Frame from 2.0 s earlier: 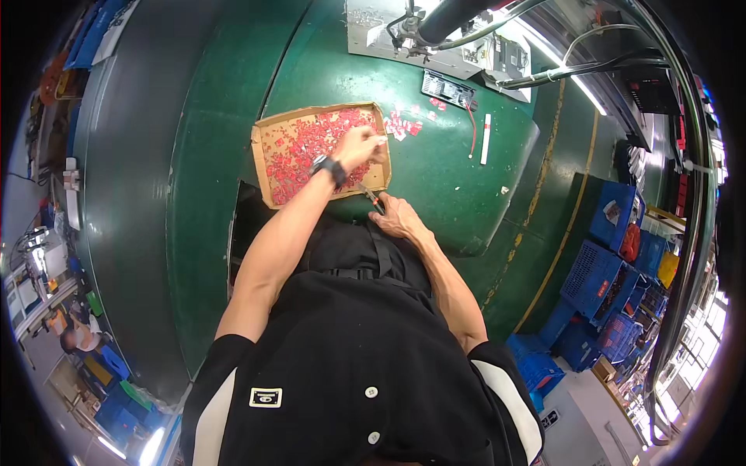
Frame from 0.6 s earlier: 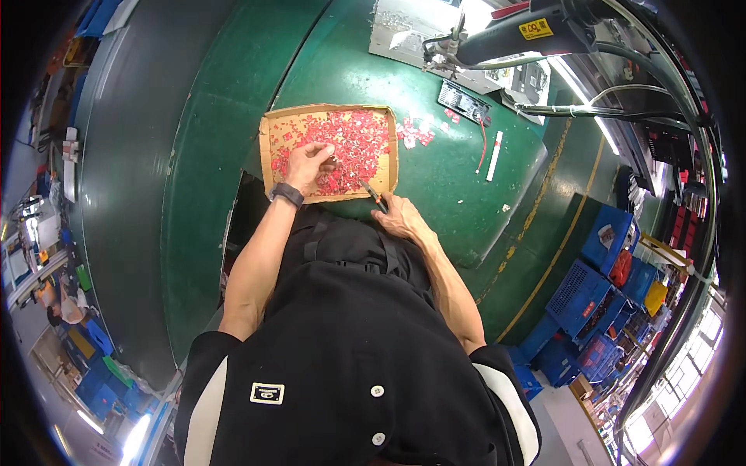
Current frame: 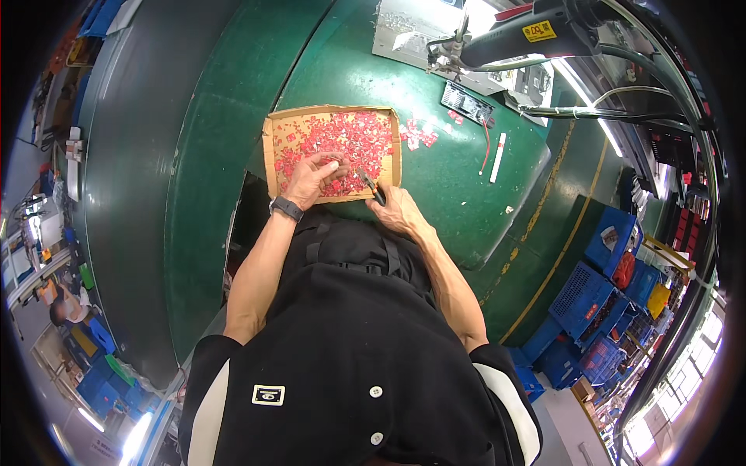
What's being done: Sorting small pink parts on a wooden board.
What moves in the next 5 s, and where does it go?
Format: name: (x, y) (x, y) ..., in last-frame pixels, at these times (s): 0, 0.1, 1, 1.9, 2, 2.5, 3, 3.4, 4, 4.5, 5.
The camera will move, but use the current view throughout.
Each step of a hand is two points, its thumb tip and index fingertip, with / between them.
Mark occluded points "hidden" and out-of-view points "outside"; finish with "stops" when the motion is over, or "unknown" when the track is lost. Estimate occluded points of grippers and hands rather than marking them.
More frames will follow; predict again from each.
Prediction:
small pink-and-white part: (337, 164) (343, 166) (346, 171) (352, 178) (352, 180) (354, 187) (355, 191) (347, 175) (327, 173) (337, 175) (341, 175)
left hand: (334, 163)/(342, 156) (340, 165)/(346, 160) (346, 172)/(351, 168) (349, 179)/(358, 172) (348, 181)/(359, 173) (351, 189)/(362, 181) (351, 196)/(362, 194) (345, 176)/(355, 169) (322, 153)/(342, 150) (338, 172)/(353, 151) (342, 173)/(357, 151)

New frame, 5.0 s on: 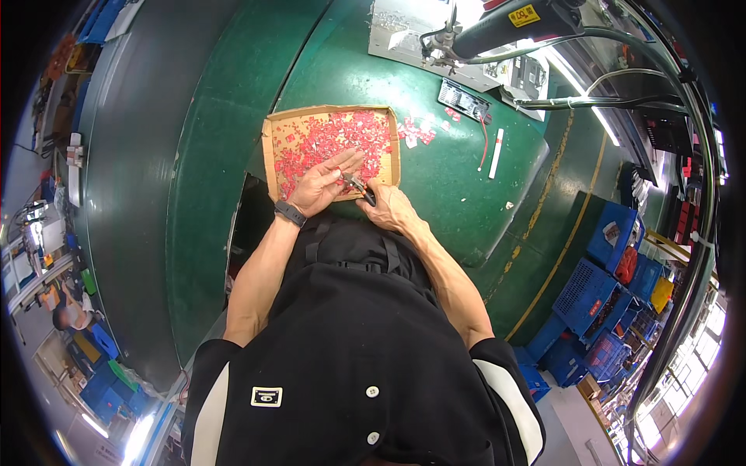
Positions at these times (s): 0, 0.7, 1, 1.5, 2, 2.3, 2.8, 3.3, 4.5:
black-handled cutting pliers: (362, 191) (364, 189) (365, 190) (372, 186) (376, 193) (383, 195) (378, 204) (379, 202) (372, 202)
small pink-and-white part: (339, 174) (340, 171) (340, 171) (339, 167) (319, 170) (345, 157) hidden hidden hidden
left hand: (341, 172)/(355, 150) (341, 169)/(355, 147) (341, 168)/(355, 148) (343, 163)/(348, 151) (308, 152)/(331, 153) (342, 139)/(357, 144) (390, 109)/(394, 111) (304, 173)/(299, 166) (327, 170)/(331, 170)
right hand: (359, 203)/(371, 194) (359, 202)/(373, 195) (360, 203)/(371, 193) (370, 194)/(380, 182) (374, 205)/(387, 199) (379, 207)/(391, 201) (377, 217)/(386, 209) (375, 214)/(386, 202) (369, 214)/(377, 200)

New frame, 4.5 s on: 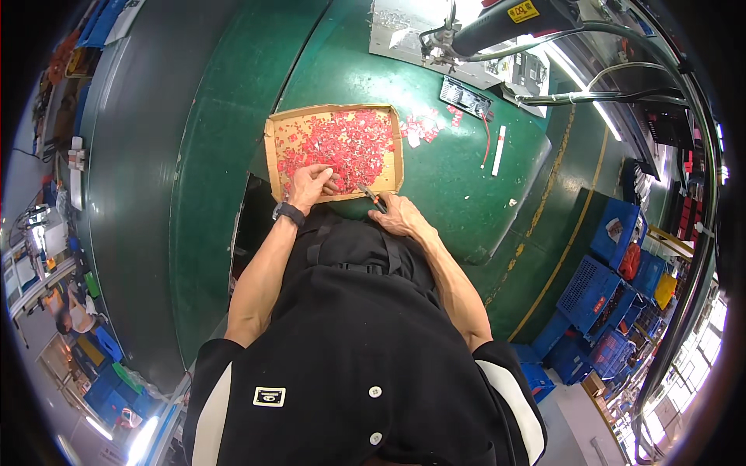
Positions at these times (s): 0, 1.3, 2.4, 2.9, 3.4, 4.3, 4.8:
black-handled cutting pliers: (375, 200) (373, 202) (375, 190) (373, 185) (377, 191) (382, 200) (382, 204)
small pink-and-white part: hidden hidden (353, 176) (359, 177) (335, 169) (345, 170) (379, 150)
left hand: (330, 170)/(334, 170) (338, 174)/(339, 151) (348, 178)/(353, 177) (355, 179)/(358, 178) (330, 167)/(339, 162) (333, 151)/(356, 154) (364, 128)/(389, 135)
right hand: (373, 213)/(381, 198) (371, 217)/(379, 205) (371, 199)/(383, 190) (376, 193)/(383, 183) (372, 202)/(386, 198) (377, 214)/(387, 204) (377, 216)/(389, 208)

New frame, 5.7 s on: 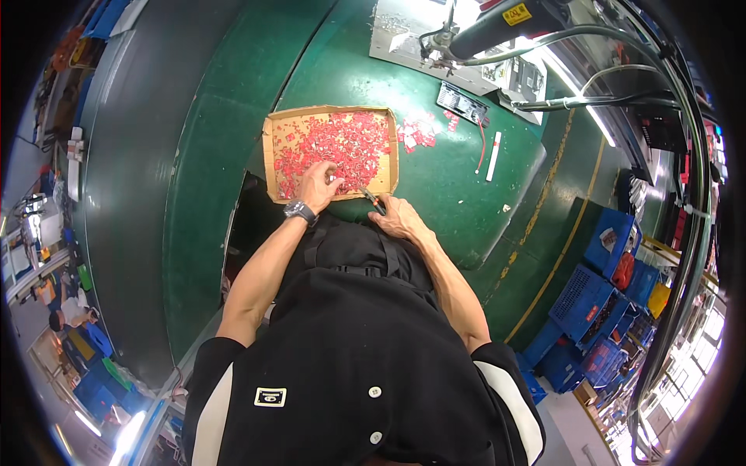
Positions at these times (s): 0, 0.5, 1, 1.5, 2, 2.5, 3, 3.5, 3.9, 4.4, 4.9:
black-handled cutting pliers: (375, 202) (375, 202) (376, 199) (376, 200) (377, 204) (378, 204) (371, 204) (371, 201) (368, 196) (368, 197) (367, 188)
left hand: (340, 180)/(335, 171) (335, 171)/(337, 169) (333, 164)/(333, 155) (332, 162)/(328, 160) (369, 153)/(373, 147) (331, 163)/(330, 158) (340, 173)/(338, 166) (343, 167)/(344, 164) (342, 174)/(343, 172) (344, 176)/(344, 175) (322, 164)/(322, 168)
right hand: (372, 214)/(384, 206) (373, 215)/(384, 207) (372, 211)/(383, 204) (373, 213)/(382, 204) (374, 215)/(381, 206) (376, 219)/(383, 210) (368, 216)/(375, 205) (365, 213)/(376, 205) (362, 208)/(376, 203) (363, 210)/(375, 204) (364, 201)/(378, 196)

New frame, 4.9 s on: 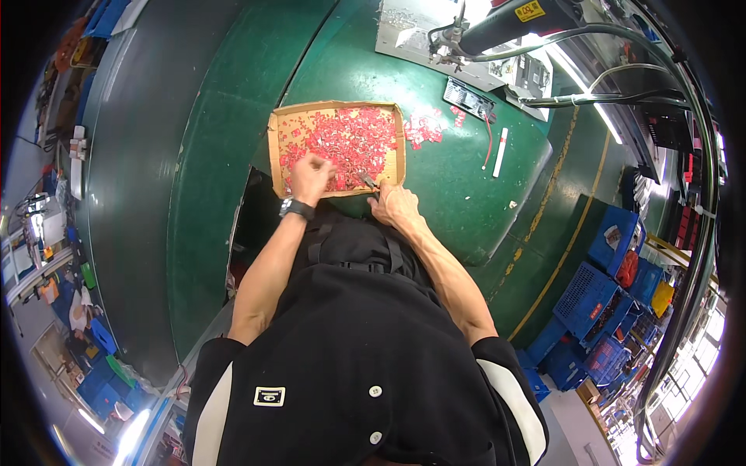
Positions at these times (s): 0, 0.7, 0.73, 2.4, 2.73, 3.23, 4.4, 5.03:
black-handled cutting pliers: (373, 184) (377, 192) (377, 192) (376, 197) (379, 199) (379, 202) (377, 202) (369, 185)
left hand: (328, 160)/(328, 164) (340, 185)/(337, 174) (340, 187)/(337, 176) (316, 161)/(326, 156) (326, 155)/(341, 148) (386, 108)/(406, 115) (316, 139)/(310, 136) (342, 158)/(344, 158)
right hand: (370, 197)/(384, 192) (376, 205)/(389, 197) (375, 205)/(389, 197) (373, 210)/(384, 201) (376, 212)/(387, 202) (376, 215)/(386, 205) (375, 216)/(385, 206) (361, 195)/(375, 189)

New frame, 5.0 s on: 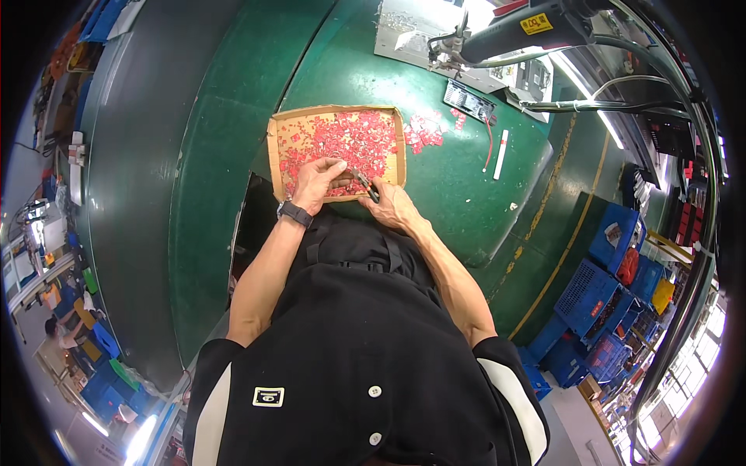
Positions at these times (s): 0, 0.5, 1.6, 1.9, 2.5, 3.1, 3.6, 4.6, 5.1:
left hand: (341, 163)/(344, 162) (344, 163)/(346, 163) (326, 162)/(321, 154) (324, 166)/(318, 161) (341, 176)/(344, 175) (346, 177)/(348, 177) (320, 166)/(323, 166) (341, 168)/(333, 165) (349, 179)/(342, 178)
right hand: (362, 200)/(375, 193) (363, 200)/(376, 193) (369, 210)/(384, 201) (365, 210)/(379, 200) (361, 206)/(374, 198) (364, 205)/(375, 198) (379, 195)/(394, 185) (372, 204)/(385, 196) (369, 203)/(382, 193)

